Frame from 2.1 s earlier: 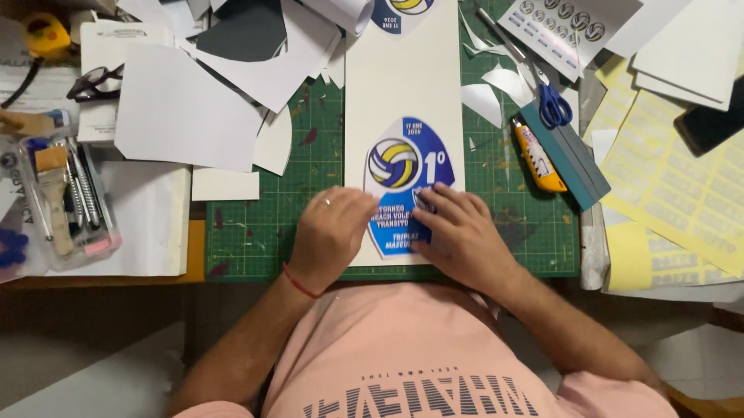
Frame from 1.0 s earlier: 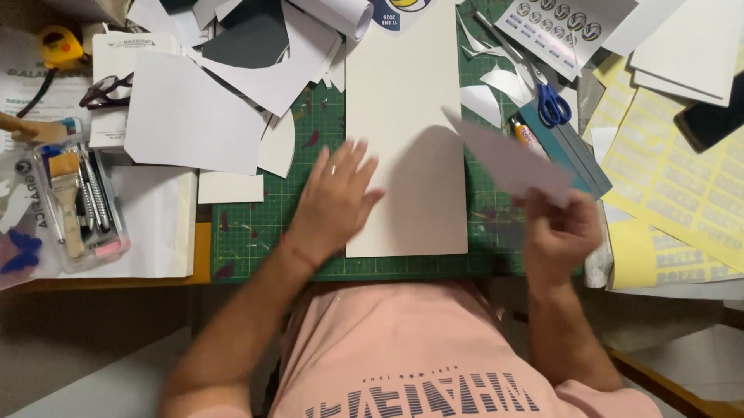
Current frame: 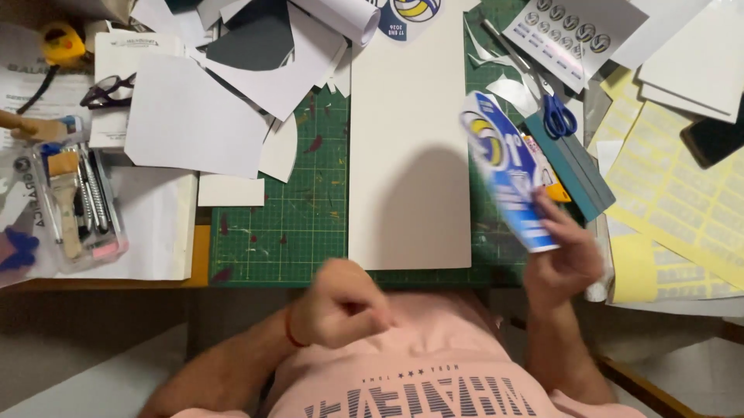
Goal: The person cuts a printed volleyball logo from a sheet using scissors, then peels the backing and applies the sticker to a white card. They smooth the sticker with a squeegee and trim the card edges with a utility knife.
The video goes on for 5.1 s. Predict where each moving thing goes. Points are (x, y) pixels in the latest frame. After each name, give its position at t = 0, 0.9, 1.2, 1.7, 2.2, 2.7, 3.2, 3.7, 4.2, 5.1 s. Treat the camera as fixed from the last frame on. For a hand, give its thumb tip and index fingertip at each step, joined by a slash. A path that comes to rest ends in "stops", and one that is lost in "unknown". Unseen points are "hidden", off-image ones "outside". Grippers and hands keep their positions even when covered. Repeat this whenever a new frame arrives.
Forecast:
blue volleyball logo sticker: (508, 172) (387, 184) (388, 187) (381, 191) (384, 189) (446, 174) (404, 175) (410, 174) (410, 172) (399, 171)
left hand: (388, 322)/(401, 321) (456, 229)/(443, 218) (456, 224)/(446, 214) (451, 221)/(441, 213) (453, 223)/(446, 216) (442, 229)/(439, 223) (382, 250)/(381, 253) (399, 239)/(394, 227) (399, 242)/(400, 225) (395, 245)/(405, 217)
right hand: (527, 231)/(543, 221) (447, 230)/(450, 210) (447, 229)/(450, 209) (448, 230)/(446, 211) (451, 230)/(452, 209) (454, 229)/(451, 227) (408, 230)/(407, 228) (405, 224)/(402, 223) (413, 246)/(417, 234) (411, 191)/(413, 187)

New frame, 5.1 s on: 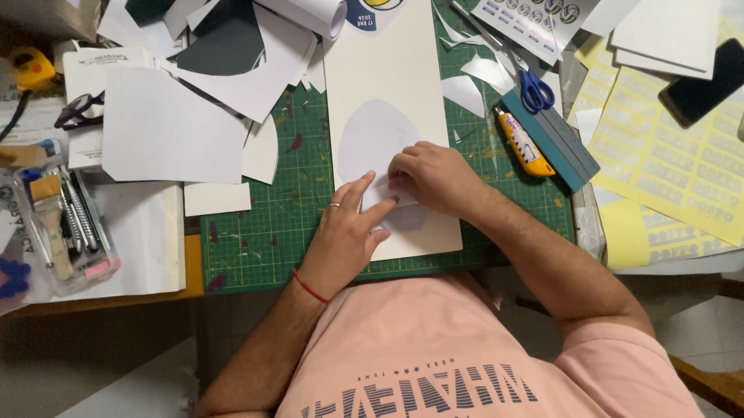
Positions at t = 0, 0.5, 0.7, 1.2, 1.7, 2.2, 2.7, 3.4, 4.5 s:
blue volleyball logo sticker: (381, 160) (382, 163) (383, 162) (384, 163) (381, 163) (387, 172) (399, 165) (415, 168) (396, 187)
left hand: (385, 235)/(392, 206) (387, 234)/(396, 207) (387, 233)/(397, 207) (386, 232)/(396, 206) (366, 229)/(362, 214) (380, 207)/(389, 191) (400, 201)/(401, 199) (383, 209)/(392, 200) (386, 213)/(352, 180)
right hand: (396, 180)/(398, 175) (408, 215)/(406, 211) (409, 215)/(407, 211) (433, 211)/(429, 206) (421, 213)/(412, 206) (461, 196)/(446, 186) (476, 189)/(456, 173) (434, 169)/(445, 150) (416, 207)/(439, 141)

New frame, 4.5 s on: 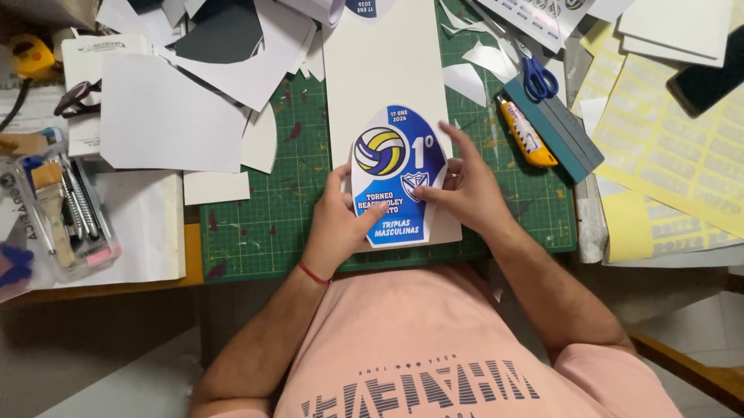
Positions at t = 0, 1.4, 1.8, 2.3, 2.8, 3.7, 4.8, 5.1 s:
blue volleyball logo sticker: (398, 176) (404, 166) (429, 250) (448, 326) (423, 162) (416, 172) stops
left hand: (387, 202)/(353, 170) (382, 156)/(366, 101) (389, 162)/(386, 126) (393, 164)/(384, 127) (384, 194)/(378, 188) (381, 218)/(372, 207) (377, 213)/(350, 184) (374, 201)/(365, 190)
right hand: (417, 197)/(441, 130) (419, 194)/(434, 143) (441, 236)/(471, 172) (467, 286)/(470, 261) (435, 184)/(453, 156) (432, 188)/(447, 162) (432, 186)/(448, 160) (432, 187)/(454, 152)

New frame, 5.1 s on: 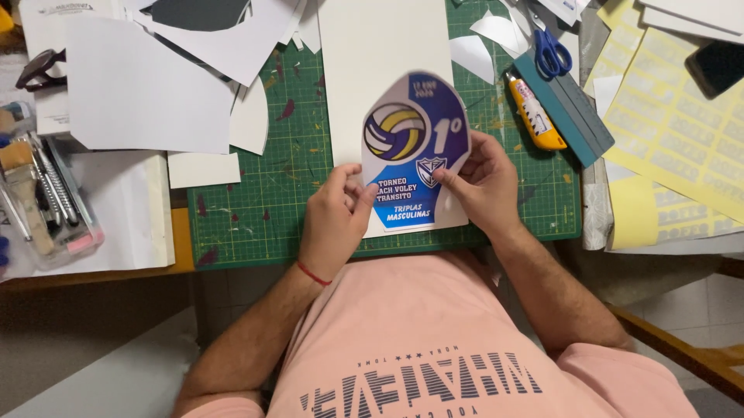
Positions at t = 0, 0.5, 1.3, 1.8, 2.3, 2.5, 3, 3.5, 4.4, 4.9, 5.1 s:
blue volleyball logo sticker: (414, 153) (411, 149) (412, 149) (411, 151) (411, 150) (411, 148) (411, 148) (411, 147) (425, 238) (428, 230) (430, 218)
white sticker backing paper: hidden hidden hidden hidden hidden hidden hidden hidden (429, 242) (430, 235) (432, 219)
teal squeegee: (564, 109) (564, 109) (559, 101) (587, 107) (434, 243) (426, 234) (425, 250) (419, 231) (462, 205) (464, 186) (362, 211)
left hand: (372, 186)/(363, 174) (368, 179)/(365, 182) (371, 180)/(363, 184) (371, 181)/(362, 184) (365, 176)/(364, 179) (364, 176)/(363, 178) (365, 177)/(364, 178) (368, 178)/(363, 181) (351, 218)/(374, 217) (345, 114)/(340, 65) (346, 114)/(340, 65)
right hand: (434, 173)/(457, 134) (452, 170)/(473, 147) (549, 125)/(578, 103) (587, 111)/(599, 107) (443, 253)/(420, 240) (433, 252)/(408, 234) (434, 263)/(412, 244) (422, 248)/(401, 227) (427, 228)/(404, 212) (455, 208)/(437, 199) (438, 205)/(419, 197)

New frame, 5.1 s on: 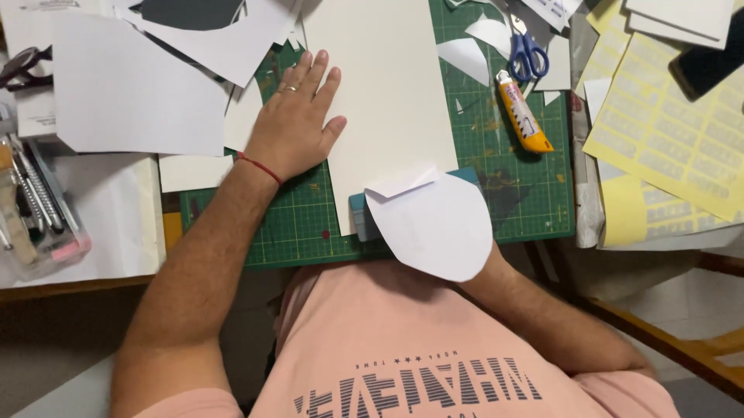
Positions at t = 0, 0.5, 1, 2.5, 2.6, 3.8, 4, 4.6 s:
blue volleyball logo sticker: (428, 223) (402, 198) (392, 189) (391, 152) stops
white sticker backing paper: (430, 223) (412, 165) (395, 114) (380, 31) (380, 27) outside stops
teal squeegee: (362, 217) (359, 188) (394, 162) (390, 109) (390, 105) (391, 129) (393, 67) (595, 42)
long white card: (377, 75) (377, 75) (377, 75) (374, 74) (374, 73) (375, 66) (375, 64) (368, 60)
left hand: (343, 120)/(337, 72) (330, 112)/(337, 73) (323, 112)/(335, 80) (426, 268)/(443, 215) (425, 268)/(442, 215) (425, 271)/(439, 222) (427, 268)/(439, 222) (402, 104)/(401, 88)
right hand: (435, 209)/(416, 202) (427, 197)/(409, 194) (416, 176)/(387, 156) (393, 127)/(375, 105) (392, 124)/(373, 100) (395, 137)/(391, 110) (387, 80)/(387, 55) (591, 41)/(624, 13)

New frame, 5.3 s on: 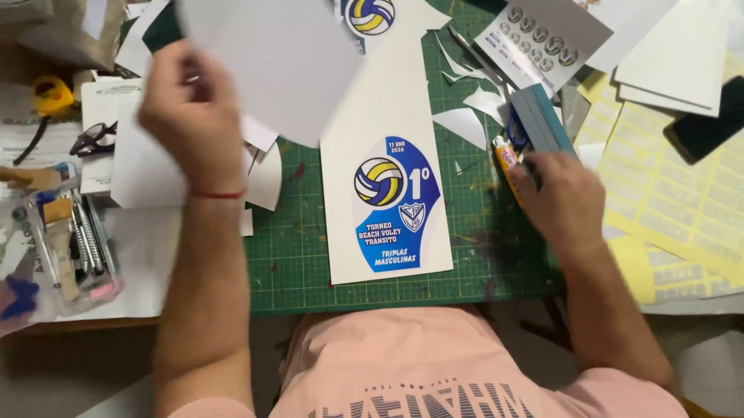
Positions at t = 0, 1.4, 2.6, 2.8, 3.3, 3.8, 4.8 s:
white sticker backing paper: (277, 58) (235, 93) stops
yellow utility knife: (511, 168) (414, 130) (435, 134) (404, 134) (348, 130) (362, 129) (457, 137)
left hand: (203, 58)/(205, 50) (431, 185)/(426, 157) (337, 136)/(337, 113) (343, 191)/(337, 110) (342, 195)/(330, 96) stops
right hand: (510, 172)/(529, 162) (426, 162)/(410, 125) (433, 142)/(427, 137) (402, 142)/(398, 128) (356, 137)/(345, 134) (380, 137)/(375, 138) (482, 144)/(457, 130)

